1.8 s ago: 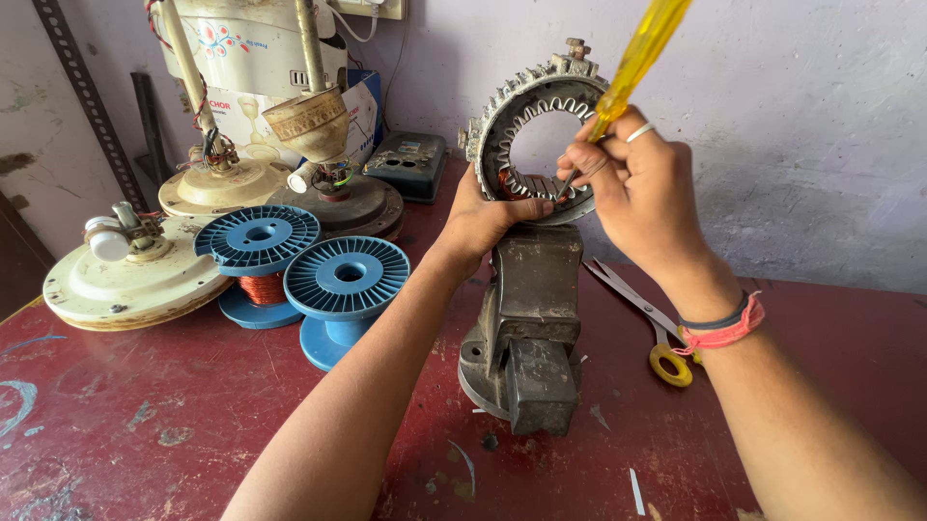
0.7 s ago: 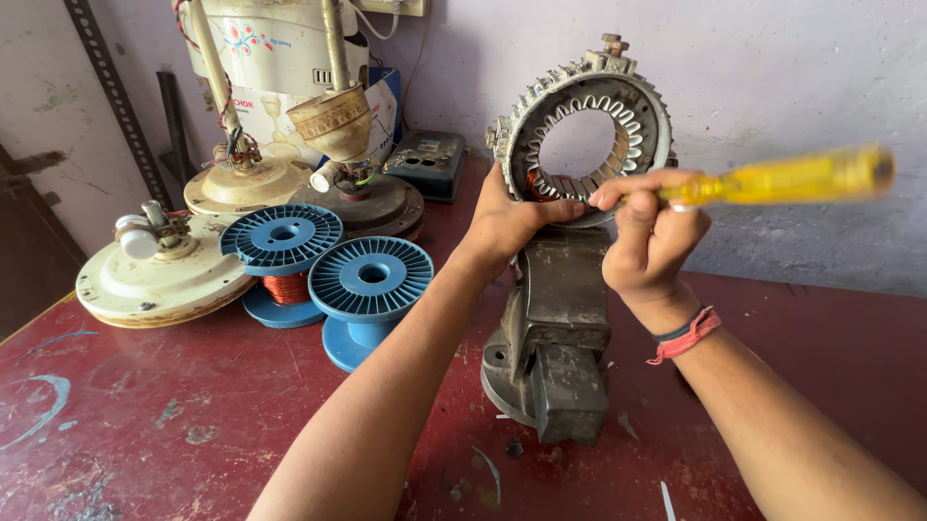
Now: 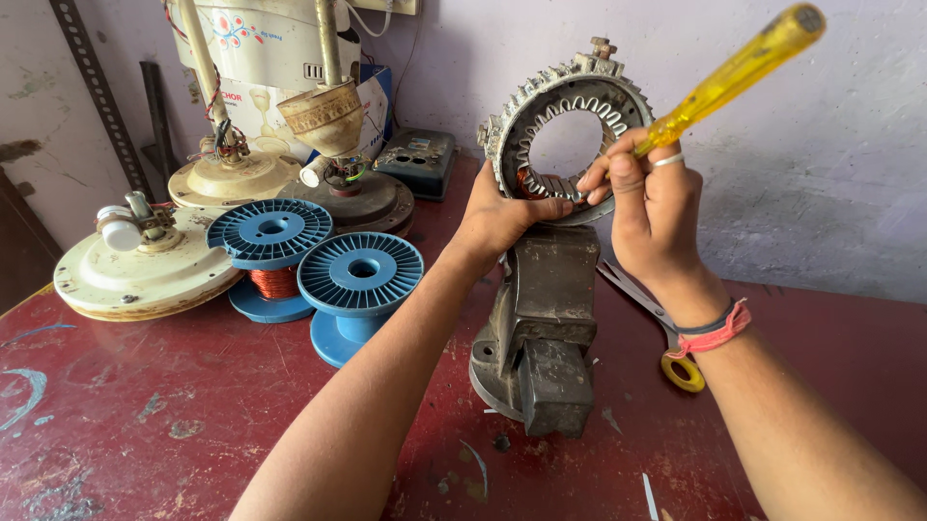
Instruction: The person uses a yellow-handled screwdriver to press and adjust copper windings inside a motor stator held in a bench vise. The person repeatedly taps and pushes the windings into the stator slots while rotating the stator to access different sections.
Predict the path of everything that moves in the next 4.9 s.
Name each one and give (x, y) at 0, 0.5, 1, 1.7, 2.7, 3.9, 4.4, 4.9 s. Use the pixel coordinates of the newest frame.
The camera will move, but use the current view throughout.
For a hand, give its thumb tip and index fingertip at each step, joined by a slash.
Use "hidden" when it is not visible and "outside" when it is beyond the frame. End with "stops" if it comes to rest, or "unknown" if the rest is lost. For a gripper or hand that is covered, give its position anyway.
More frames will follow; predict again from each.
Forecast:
yellow-handled screwdriver: (684, 116) (706, 113) (714, 128) (719, 137) (743, 209) (738, 191) (734, 193) (747, 202)
right hand: (620, 155)/(613, 159) (635, 149)/(626, 151) (639, 157)/(633, 163) (641, 163)/(634, 170) (661, 197)/(651, 193) (650, 184)/(644, 191) (650, 182)/(645, 182) (670, 193)/(664, 184)

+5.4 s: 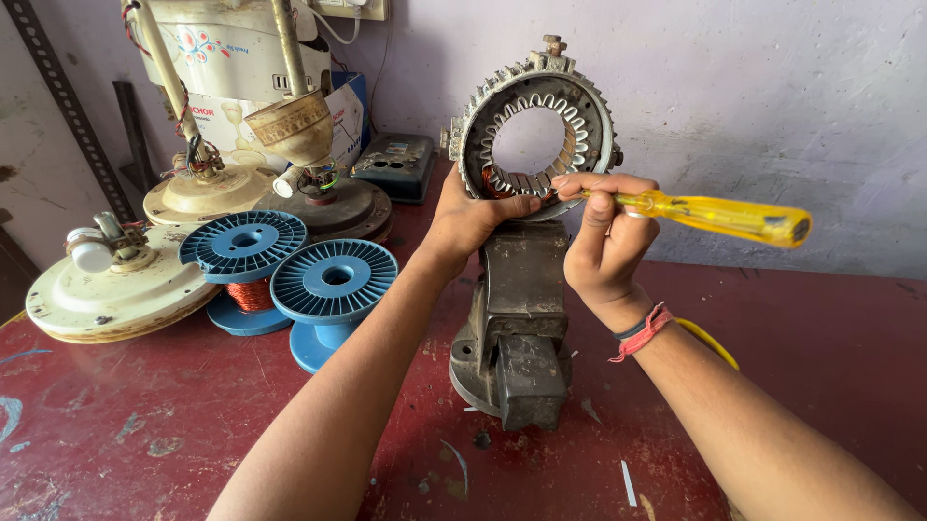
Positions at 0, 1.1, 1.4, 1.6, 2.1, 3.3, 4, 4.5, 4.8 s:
yellow-handled screwdriver: (663, 205) (636, 221) (621, 239) (594, 254) (546, 261) (547, 271) (684, 224) (681, 88) (626, 99)
left hand: (540, 204)/(515, 160) (535, 207)/(519, 168) (532, 209)/(517, 171) (530, 207)/(514, 174) (521, 206)/(509, 173) (518, 203)/(508, 173) (529, 200)/(508, 172) stops
right hand: (597, 192)/(596, 183) (576, 193)/(571, 193) (562, 202)/(560, 202) (543, 211)/(545, 210) (519, 219)/(518, 213) (511, 225)/(514, 222) (622, 166)/(633, 169) (626, 101)/(631, 87) (568, 123)/(579, 115)

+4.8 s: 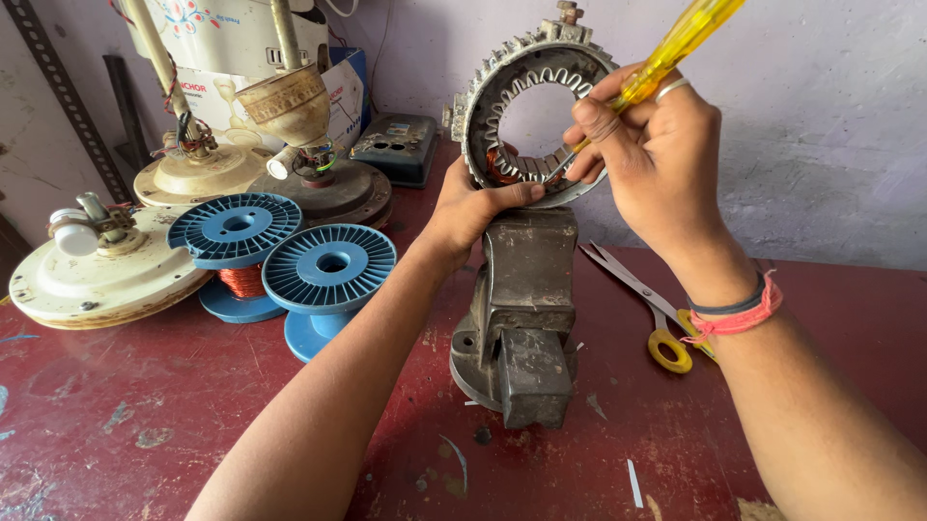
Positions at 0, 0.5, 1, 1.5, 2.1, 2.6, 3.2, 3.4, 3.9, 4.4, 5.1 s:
yellow-handled screwdriver: (646, 80) (625, 86) (632, 251) (644, 110) (612, 71) (628, 70) (672, 217) (675, 190) (688, 130) (631, 149) (637, 114)
left hand: (538, 192)/(517, 159) (539, 190)/(518, 160) (538, 190)/(523, 161) (541, 196)/(520, 159) (539, 190)/(523, 160) (541, 194)/(524, 160) (538, 193)/(520, 156) (535, 194)/(520, 157) (536, 187)/(525, 156) (542, 188)/(532, 162) (543, 190)/(536, 164)
right hand: (582, 106)/(593, 97) (568, 111)/(581, 119) (576, 231)/(596, 212) (593, 124)/(602, 132) (578, 76)/(585, 84) (584, 80)/(598, 90) (607, 203)/(618, 187) (624, 180)/(621, 173) (658, 134)/(655, 141) (585, 165)/(614, 128) (566, 184)/(567, 152)

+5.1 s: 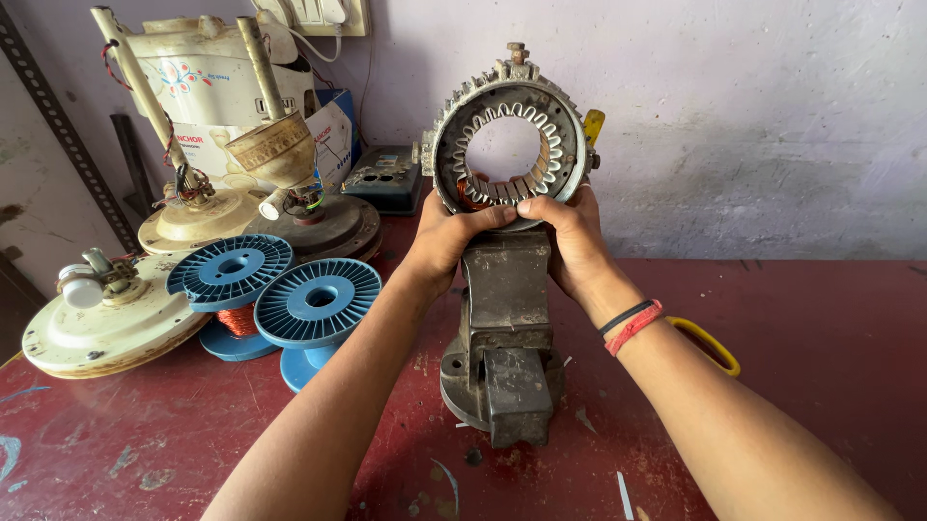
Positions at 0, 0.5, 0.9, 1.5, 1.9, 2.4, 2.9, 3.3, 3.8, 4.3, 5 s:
yellow-handled screwdriver: (592, 133) (590, 133) (591, 133) (625, 157) (656, 61) (588, 100) (632, 220) (638, 207) (646, 123) (623, 109) (581, 141)
left hand: (509, 213)/(503, 188) (511, 216)/(504, 188) (511, 214)/(502, 189) (475, 184)/(493, 176) (474, 183)/(485, 176) (472, 185)/(484, 180) (479, 181)/(466, 170) (504, 193)/(489, 175) (496, 203)/(481, 175) (499, 201)/(485, 179) (503, 217)/(483, 178)
right hand: (530, 206)/(533, 173) (528, 209)/(527, 181) (530, 206)/(530, 178) (643, 124)/(622, 144) (638, 58)/(607, 103) (546, 98)/(543, 110) (610, 224)/(623, 238) (620, 187)/(625, 197) (616, 117)/(622, 126) (578, 107)/(597, 103) (545, 162)/(541, 167)

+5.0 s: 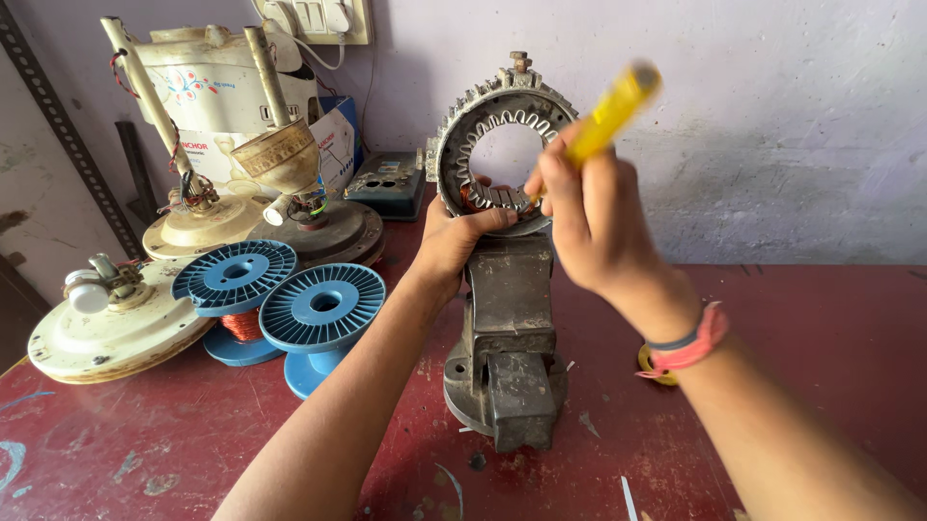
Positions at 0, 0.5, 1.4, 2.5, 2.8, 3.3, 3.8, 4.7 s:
yellow-handled screwdriver: (588, 142) (648, 207) (692, 155) (585, 129) (565, 133) (591, 159) (645, 135) (588, 146)
left hand: (510, 218)/(490, 179) (513, 216)/(497, 183) (519, 212)/(514, 190) (511, 217)/(497, 187) (510, 218)/(498, 189) (510, 220)/(501, 190) (511, 219)/(501, 190) (456, 188)/(455, 171)
right hand: (554, 162)/(549, 167) (610, 206)/(600, 195) (661, 155)/(643, 169) (540, 154)/(550, 137) (526, 161)/(535, 151) (541, 183)/(542, 184) (579, 160)/(570, 167) (529, 166)/(519, 169)

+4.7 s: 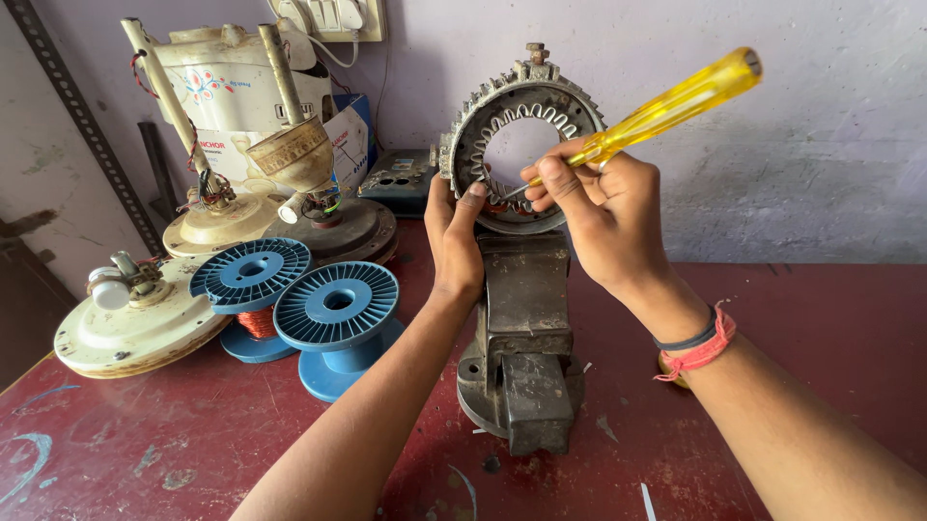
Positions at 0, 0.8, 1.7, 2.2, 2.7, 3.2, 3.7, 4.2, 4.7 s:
yellow-handled screwdriver: (611, 142) (569, 253) (617, 205) (607, 195) (580, 215) (628, 205) (591, 224) (616, 217) (615, 222)
left hand: (474, 186)/(472, 168) (481, 185)/(475, 171) (475, 207)/(470, 173) (476, 206)/(469, 172) (483, 194)/(473, 179) (484, 191)/(477, 179) (490, 203)/(473, 175) stops
right hand: (549, 163)/(539, 166) (522, 226)/(517, 220) (544, 197)/(530, 194) (537, 192)/(526, 191) (517, 205)/(510, 206) (554, 198)/(543, 197) (533, 213)/(526, 211) (550, 202)/(541, 200) (546, 207)/(539, 206)

